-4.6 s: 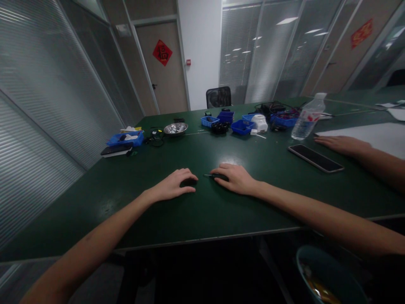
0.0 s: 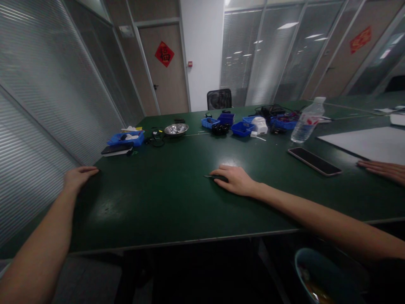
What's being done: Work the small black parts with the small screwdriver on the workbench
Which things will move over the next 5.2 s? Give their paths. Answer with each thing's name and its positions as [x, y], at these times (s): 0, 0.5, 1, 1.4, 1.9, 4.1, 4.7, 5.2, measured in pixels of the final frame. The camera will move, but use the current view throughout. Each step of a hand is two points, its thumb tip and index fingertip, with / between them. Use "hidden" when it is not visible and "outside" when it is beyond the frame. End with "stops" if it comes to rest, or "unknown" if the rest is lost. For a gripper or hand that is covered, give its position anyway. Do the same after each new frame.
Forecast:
small black plastic part: hidden hidden hidden hidden hidden hidden [191, 174] [194, 182]

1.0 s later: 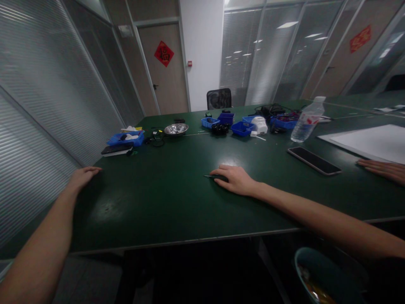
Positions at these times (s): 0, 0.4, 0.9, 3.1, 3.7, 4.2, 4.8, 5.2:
small black plastic part: hidden hidden hidden hidden [191, 174] [194, 182] stops

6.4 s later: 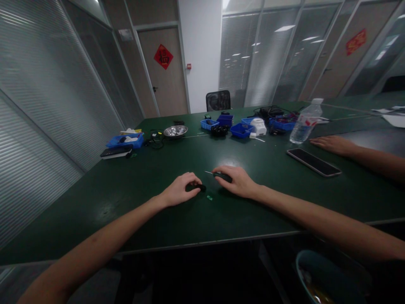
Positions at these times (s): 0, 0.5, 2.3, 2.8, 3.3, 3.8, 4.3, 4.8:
small black plastic part: [196, 187] [197, 201] hidden hidden hidden hidden hidden hidden
left hand: [201, 190]/[202, 188] [200, 210]/[206, 204] [103, 172]/[100, 174] [101, 173]/[100, 173] [99, 172]/[98, 173] [98, 173]/[97, 173] stops

